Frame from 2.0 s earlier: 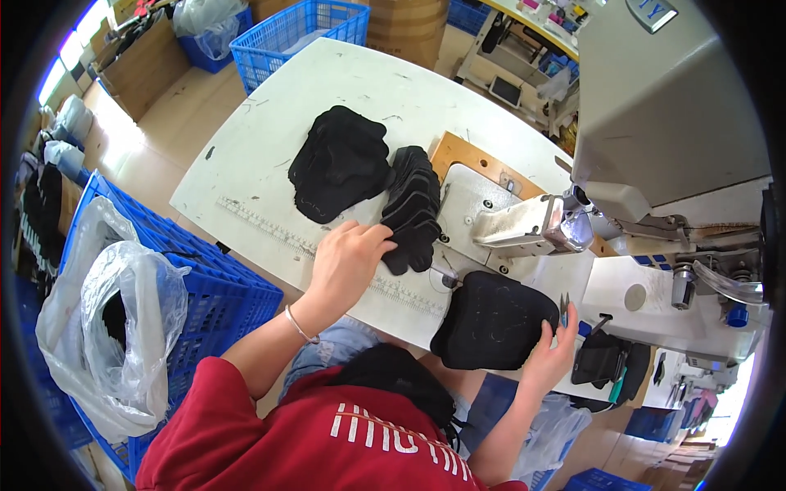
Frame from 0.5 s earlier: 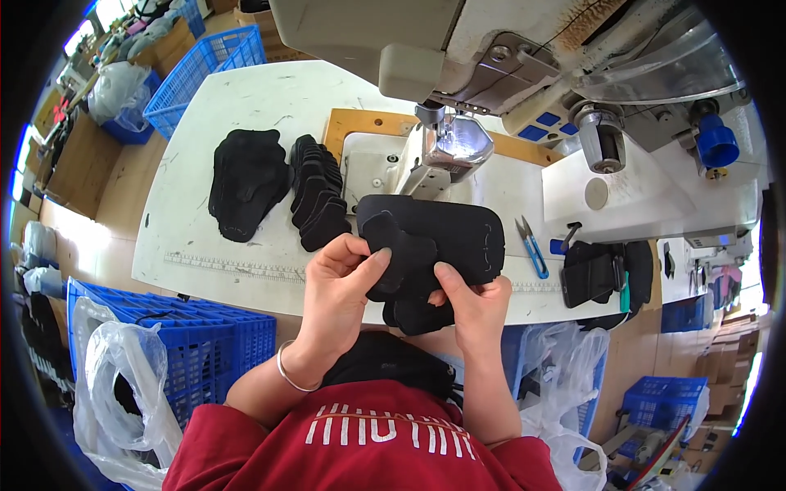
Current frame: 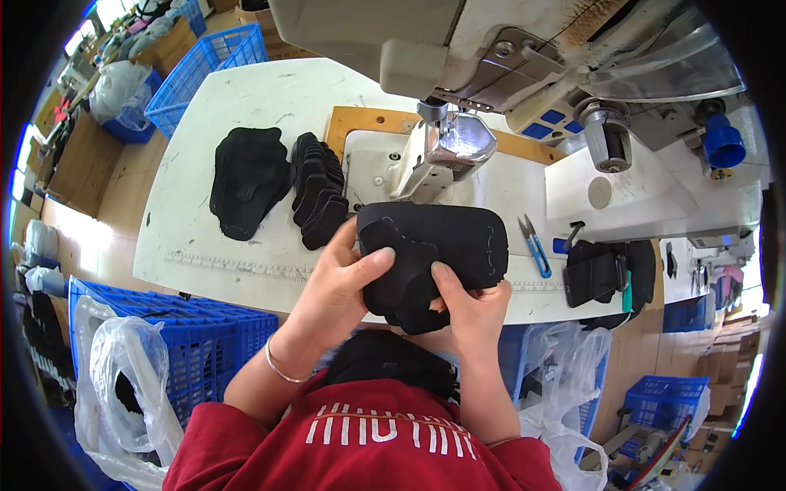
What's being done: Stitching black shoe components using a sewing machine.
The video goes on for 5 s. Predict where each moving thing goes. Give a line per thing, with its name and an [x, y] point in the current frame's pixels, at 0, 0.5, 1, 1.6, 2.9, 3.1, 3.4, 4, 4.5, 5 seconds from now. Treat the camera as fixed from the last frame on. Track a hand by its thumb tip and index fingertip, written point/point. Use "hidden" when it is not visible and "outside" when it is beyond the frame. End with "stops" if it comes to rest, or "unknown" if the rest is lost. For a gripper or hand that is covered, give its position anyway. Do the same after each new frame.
small black lobed patch: [397, 261] [395, 261] [395, 246] [403, 168] [411, 152] [412, 152] [409, 150] [411, 161] [419, 173] [431, 175]
large black fabric shoe panel: [437, 245] [432, 243] [434, 235] [435, 174] [438, 162] [439, 160] [435, 157] [430, 153] [415, 155] [415, 162]
left hand: [393, 251]/[397, 229] [411, 252]/[412, 244] [416, 249]/[418, 242] [412, 166]/[411, 163] [422, 132]/[426, 126] [419, 132]/[424, 127] [419, 130]/[425, 125] [417, 129]/[424, 123] [418, 137]/[421, 130] [420, 138]/[424, 138]
right hand: [435, 266]/[437, 255] [434, 271]/[434, 262] [436, 262]/[442, 239] [470, 213]/[500, 185] [478, 183]/[472, 152] [481, 183]/[473, 151] [469, 185]/[473, 152] [434, 183]/[446, 194] [439, 172]/[444, 205] [455, 168]/[457, 193]

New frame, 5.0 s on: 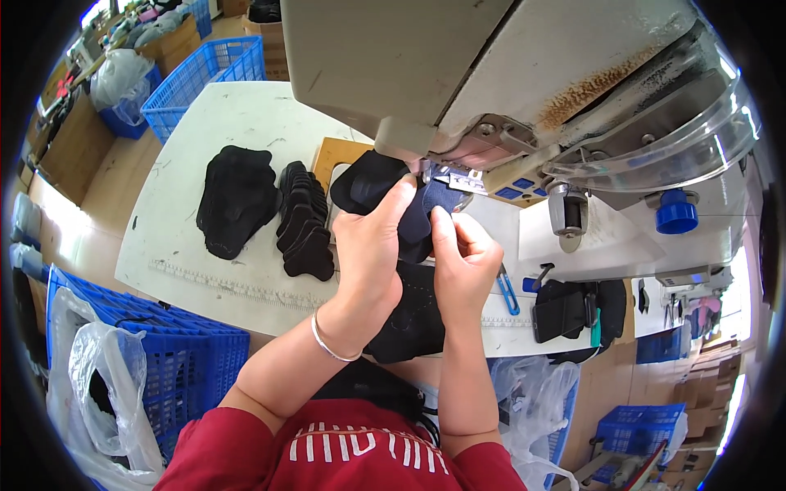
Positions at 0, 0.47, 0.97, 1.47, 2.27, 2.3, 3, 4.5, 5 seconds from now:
small black lobed patch: [414, 217] [416, 212] [402, 210] [411, 212] [413, 204] [414, 205] [407, 193] [414, 184] [385, 168]
large black fabric shoe panel: [400, 204] [401, 205] [400, 204] [407, 202] [408, 201] [409, 201] [405, 187] [410, 180] [383, 168]
left hand: [407, 183]/[411, 183] [404, 183]/[410, 189] [375, 181]/[384, 203] [374, 186]/[383, 208] [375, 176]/[385, 195] [375, 174]/[385, 194] [409, 198]/[404, 218] [405, 171]/[411, 179] [407, 186]/[417, 206]
right hand: [437, 213]/[436, 235] [443, 228]/[435, 243] [442, 230]/[436, 246] [440, 234]/[434, 245] [443, 219]/[437, 231] [442, 217]/[437, 231] [428, 211]/[421, 232] [427, 261]/[418, 259] [409, 235]/[422, 196]

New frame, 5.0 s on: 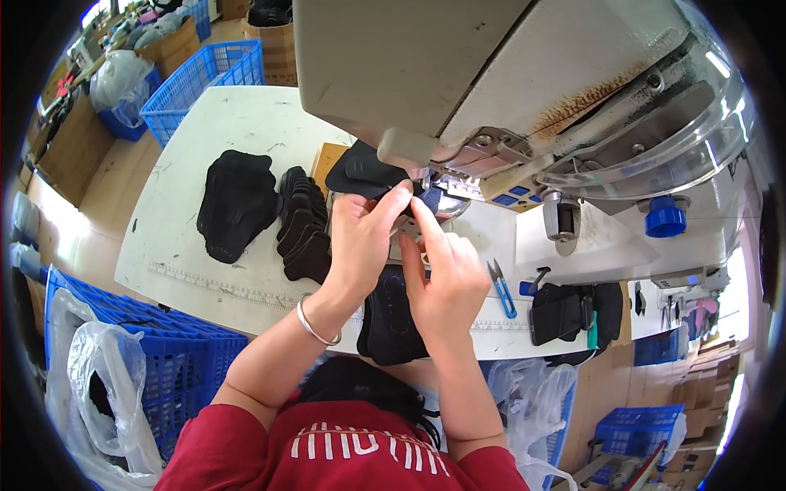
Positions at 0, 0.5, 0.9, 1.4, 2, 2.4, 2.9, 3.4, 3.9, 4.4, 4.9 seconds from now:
small black lobed patch: [383, 174] [387, 187] [386, 186] [386, 187] [383, 190] [389, 210] [397, 217] [399, 217] [400, 215] [401, 205] [400, 189]
large black fabric shoe panel: [381, 174] [379, 181] [378, 179] [376, 181] [369, 192] [373, 209] [380, 221] [381, 220] [382, 219] [379, 208] [376, 190]
left hand: [405, 192]/[414, 211] [373, 168]/[374, 181] [369, 180]/[376, 190] [368, 187]/[375, 199] [381, 204]/[388, 209] [399, 223]/[402, 218] [416, 231]/[413, 220] [409, 239]/[411, 232] [410, 243]/[411, 239] [407, 226]/[410, 231] [402, 208]/[406, 219]
right hand: [407, 239]/[419, 202] [415, 238]/[421, 201] [416, 239]/[425, 202] [425, 235]/[430, 197] [431, 236]/[431, 198] [442, 235]/[440, 199] [465, 245]/[452, 238] [430, 249]/[422, 253] [435, 247]/[431, 261] [432, 235]/[428, 249] [426, 217]/[421, 235]

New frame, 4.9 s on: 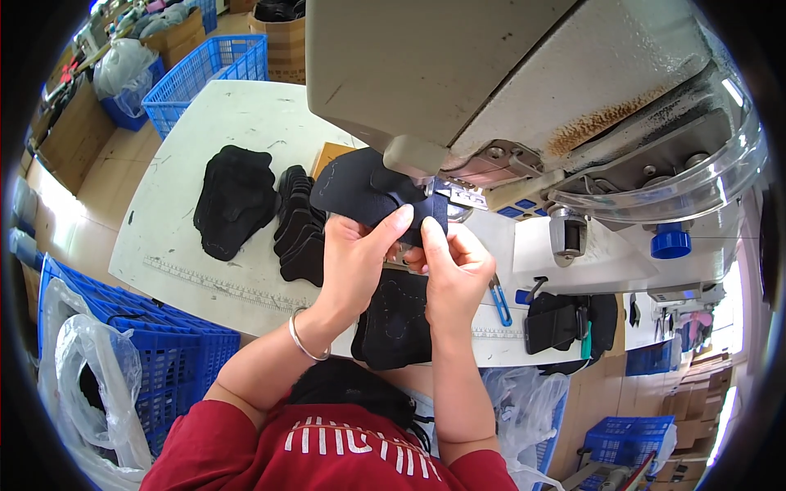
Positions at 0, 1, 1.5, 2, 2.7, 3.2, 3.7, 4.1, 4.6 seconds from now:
small black lobed patch: [403, 193] [397, 180] [397, 174] [390, 177] [384, 190] [380, 200] [377, 210] [392, 222] [398, 222]
large black fabric shoe panel: [378, 193] [374, 169] [369, 168] [361, 195] [371, 215] [377, 225] [384, 229] [410, 246] [416, 238]
left hand: [404, 213]/[407, 224] [401, 192]/[412, 189] [406, 190]/[415, 184] [349, 205]/[373, 199] [370, 195]/[371, 200] [374, 205]/[375, 214] [384, 221]/[393, 213] [413, 245]/[413, 226] [423, 242]/[422, 230]
right hand: [427, 223]/[422, 241] [410, 274]/[400, 281] [403, 284]/[395, 286] [421, 246]/[430, 229] [432, 242]/[428, 208] [441, 240]/[433, 205] [446, 243]/[437, 212] [471, 246]/[458, 212] [500, 217]/[479, 220]

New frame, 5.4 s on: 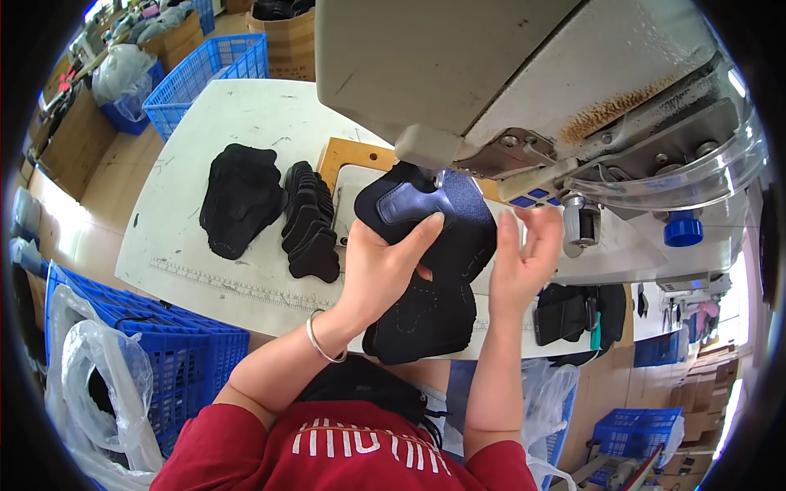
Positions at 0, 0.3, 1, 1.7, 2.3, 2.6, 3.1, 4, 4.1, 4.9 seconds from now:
small black lobed patch: [410, 204] [409, 196] [401, 174] [391, 170] [393, 173] [395, 180] [395, 179] [394, 178] [394, 178] [253, 194]
large black fabric shoe panel: [432, 223] [428, 220] [420, 205] [420, 197] [419, 198] [419, 201] [419, 199] [417, 194] [417, 193] [244, 197]
left hand: [439, 217]/[437, 213] [429, 211]/[430, 209] [418, 184]/[417, 186] [420, 184]/[425, 177] [402, 178]/[401, 188] [402, 190]/[400, 199] [405, 194]/[404, 202] [412, 188]/[408, 199] [412, 188]/[407, 195] [245, 198]/[229, 176]
right hand: [496, 214]/[508, 198] [481, 227]/[513, 201] [440, 244]/[442, 227] [448, 231]/[451, 214] [463, 228]/[464, 209] [459, 233]/[458, 214] [468, 226]/[463, 209] [507, 207]/[485, 206] [514, 206]/[490, 207] [456, 314]/[476, 284]

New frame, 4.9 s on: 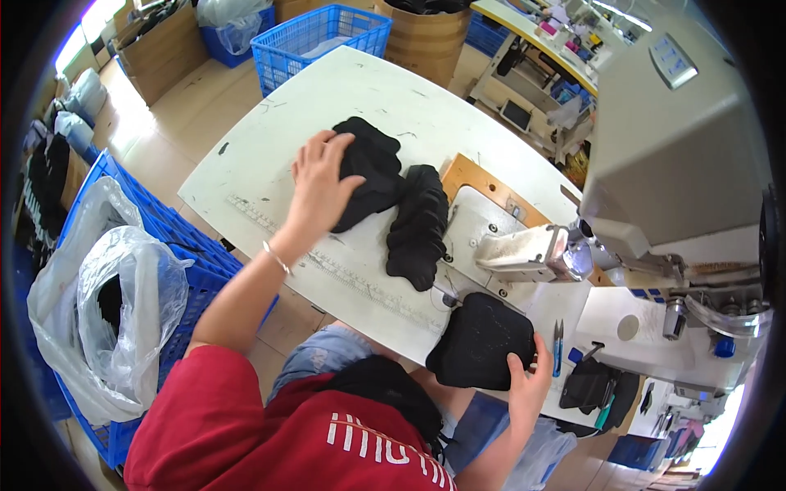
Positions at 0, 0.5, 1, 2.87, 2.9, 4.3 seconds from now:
small black lobed patch: [413, 266] [420, 258] [455, 310] [480, 327] [480, 326] [536, 252]
large black fabric shoe panel: [486, 341] [496, 342] [517, 323] [519, 326] [518, 325] [559, 262]
left hand: [365, 176]/[357, 148] [411, 254]/[399, 243] [452, 300]/[447, 303] [486, 324]/[488, 305] [487, 328]/[490, 310] [548, 239]/[539, 228]
right hand: [511, 356]/[536, 336] [547, 355]/[565, 343] [545, 353]/[544, 353] [500, 338]/[504, 327] [501, 338]/[505, 329] [555, 291]/[570, 275]

